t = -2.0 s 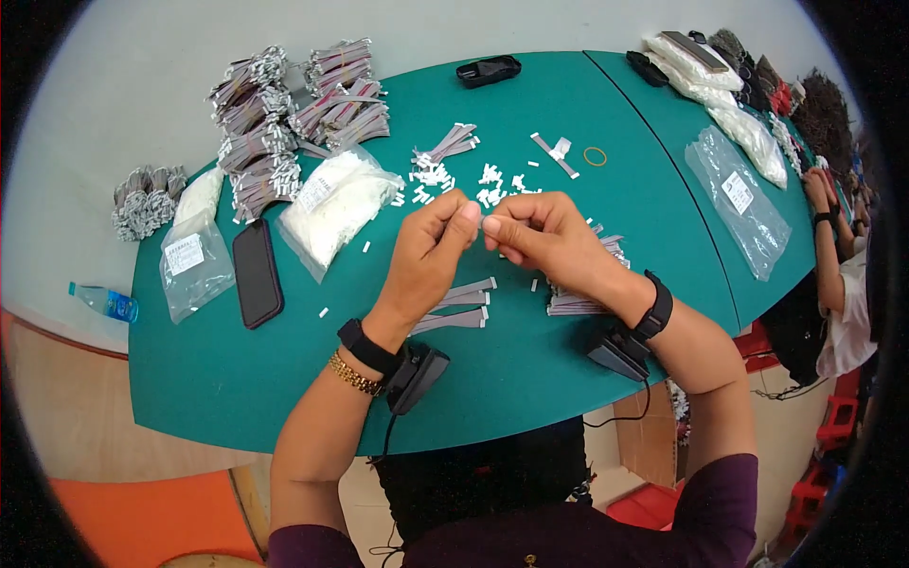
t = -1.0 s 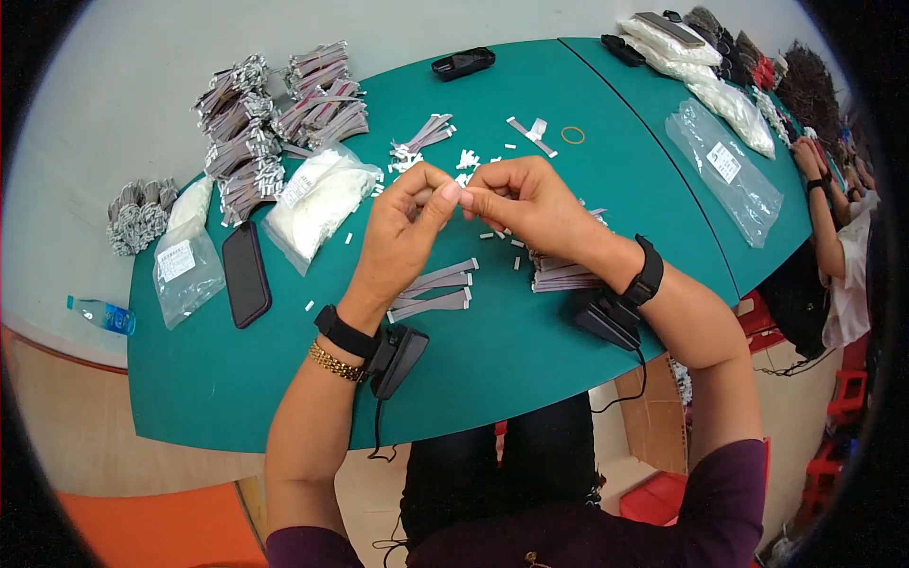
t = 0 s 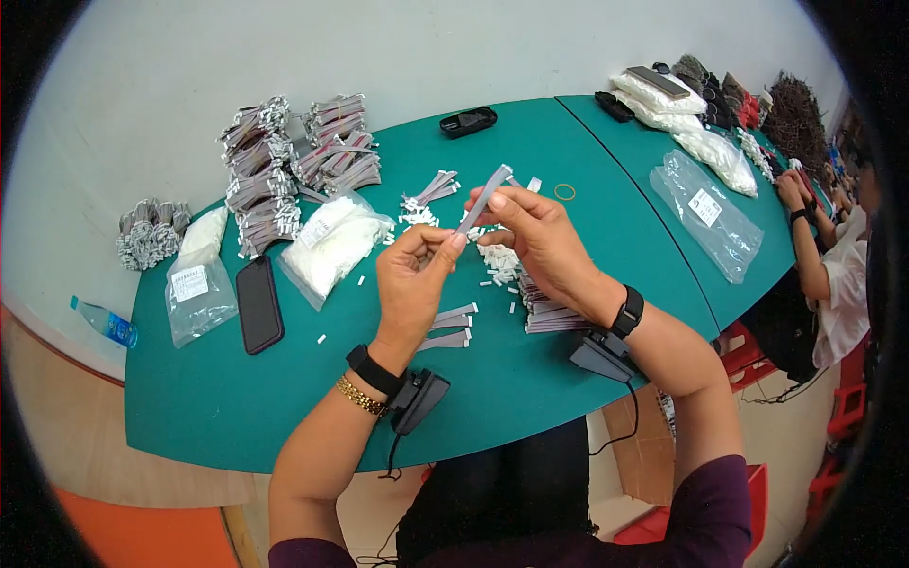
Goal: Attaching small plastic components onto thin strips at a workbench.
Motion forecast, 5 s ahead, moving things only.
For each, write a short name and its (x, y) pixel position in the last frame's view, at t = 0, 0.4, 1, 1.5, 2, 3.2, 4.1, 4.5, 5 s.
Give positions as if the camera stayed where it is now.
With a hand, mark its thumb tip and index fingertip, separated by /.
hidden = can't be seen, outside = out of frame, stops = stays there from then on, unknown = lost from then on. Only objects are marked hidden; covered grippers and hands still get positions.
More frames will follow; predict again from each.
grey ribbon cable strip: (483, 200) (498, 225) (482, 261) (482, 264) (481, 266) (481, 266) (472, 255) stops
left hand: (461, 244)/(457, 244) (498, 275)/(493, 268) (463, 246)/(466, 242) (459, 253)/(461, 255) (458, 250)/(463, 251) (459, 248)/(463, 254) (461, 254)/(465, 249) (463, 254)/(467, 250) (458, 258)/(463, 256)
right hand: (500, 196)/(481, 200) (504, 198)/(488, 211) (477, 251)/(473, 268) (477, 253)/(473, 269) (478, 250)/(472, 267) (476, 253)/(469, 269) (469, 262)/(469, 281) (472, 258)/(470, 278) unknown

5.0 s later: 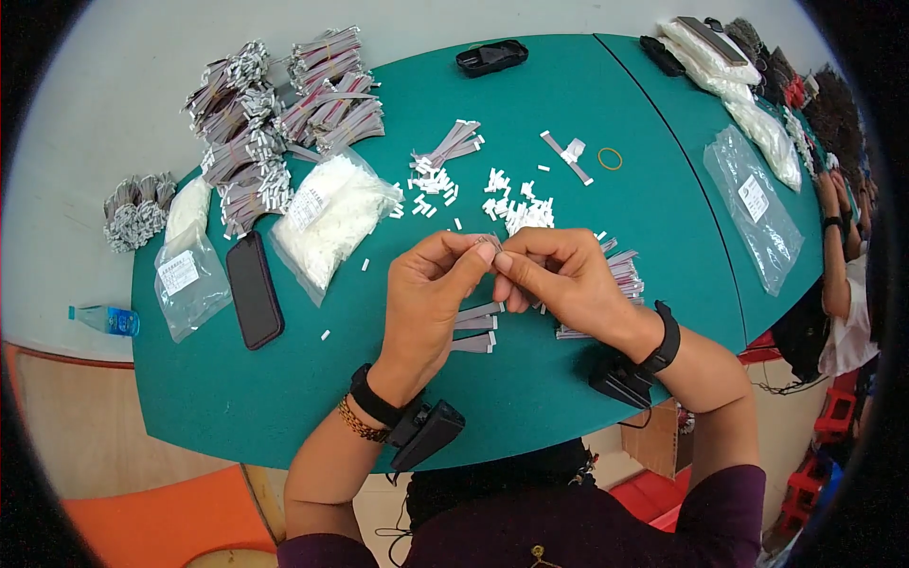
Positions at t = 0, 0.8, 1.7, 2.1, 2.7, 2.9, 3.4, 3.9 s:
grey ribbon cable strip: (496, 248) (496, 247) (494, 242) (493, 241) (495, 246) (496, 242) (509, 222) (504, 225)
left hand: (484, 252)/(490, 247) (489, 248)/(491, 241) (488, 250)/(493, 234) (486, 251)/(491, 231) (484, 244)/(489, 241) (478, 240)/(489, 240) (499, 262)/(497, 250) (498, 275)/(495, 256)

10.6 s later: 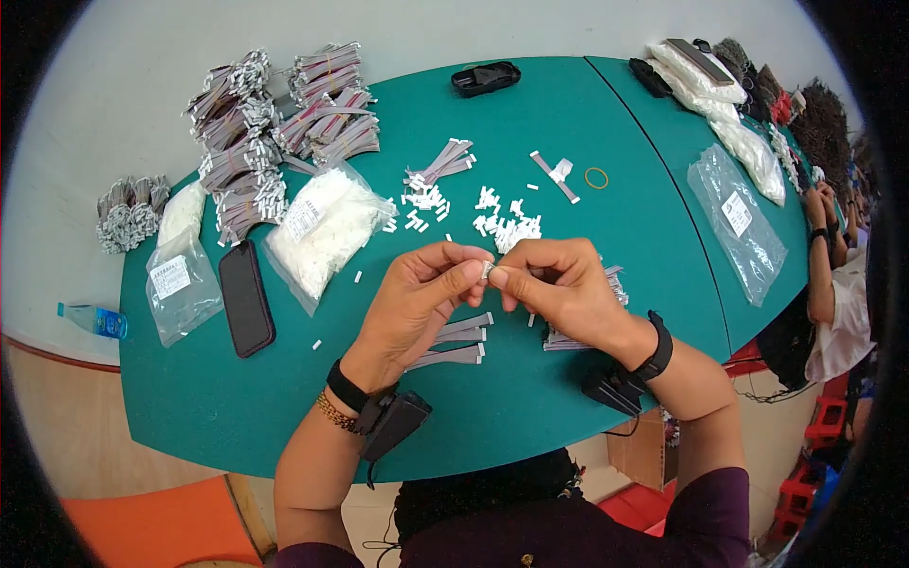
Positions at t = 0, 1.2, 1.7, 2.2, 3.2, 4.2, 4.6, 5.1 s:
grey ribbon cable strip: (494, 271) (497, 272) (497, 272) (496, 268) (516, 267) (516, 269) stops

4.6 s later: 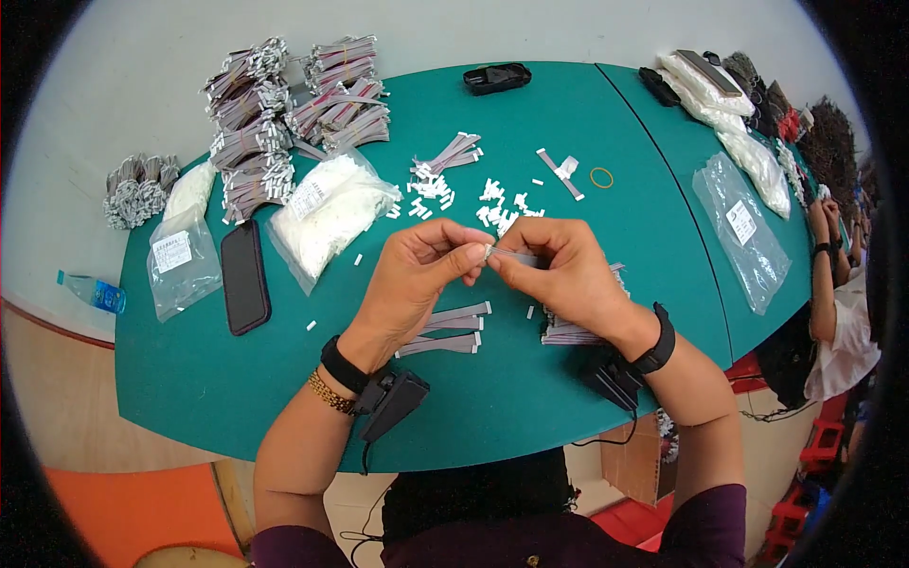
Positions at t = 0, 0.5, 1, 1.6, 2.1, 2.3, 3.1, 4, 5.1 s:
grey ribbon cable strip: (517, 258) (512, 261) (512, 261) (504, 256) (498, 252) (498, 250) (496, 250) (493, 253) (485, 253)
left hand: (478, 251)/(487, 242) (480, 254)/(489, 249) (483, 259)/(493, 255) (485, 254)/(487, 250) (481, 253)/(487, 245) (485, 254)/(489, 244) (481, 252)/(487, 244) (471, 235)/(479, 260) (479, 244)/(472, 272)
right hand: (497, 265)/(505, 269) (494, 270)/(508, 279) (495, 276)/(511, 282) (493, 266)/(511, 279) (494, 262)/(510, 279) (493, 260)/(508, 279) (494, 257)/(504, 277) (493, 258)/(498, 278) (487, 261)/(491, 290)

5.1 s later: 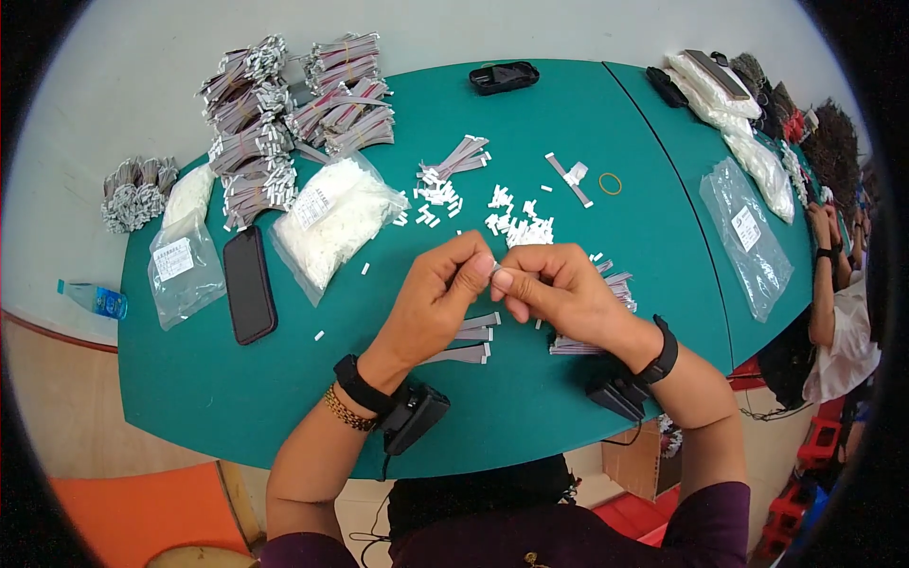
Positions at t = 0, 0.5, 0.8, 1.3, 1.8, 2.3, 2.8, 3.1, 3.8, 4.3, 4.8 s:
grey ribbon cable strip: (497, 270) (498, 267) (492, 262) (481, 245) (446, 297) hidden hidden hidden (475, 315) stops
grey ribbon cable strip: hidden hidden hidden hidden hidden hidden (573, 281) (573, 277) (567, 267) (522, 274) (521, 288)
left hand: (491, 259)/(483, 285) (489, 256)/(476, 280) (474, 242)/(458, 273) (443, 222)/(436, 259) (391, 189)/(410, 210) (522, 306)/(520, 295) (534, 325)/(530, 311) (530, 322)/(526, 314) (509, 280)/(514, 275) (489, 271)/(494, 262) (489, 268)/(493, 266)
right hand: (499, 277)/(502, 305) (502, 273)/(502, 298) (507, 261)/(507, 290) (520, 246)/(523, 259) (485, 288)/(487, 284) (581, 285)/(575, 278) (599, 286)/(590, 275) (600, 279)/(599, 272) (587, 268)/(585, 262) (520, 258)/(518, 267) (507, 271)/(501, 283)

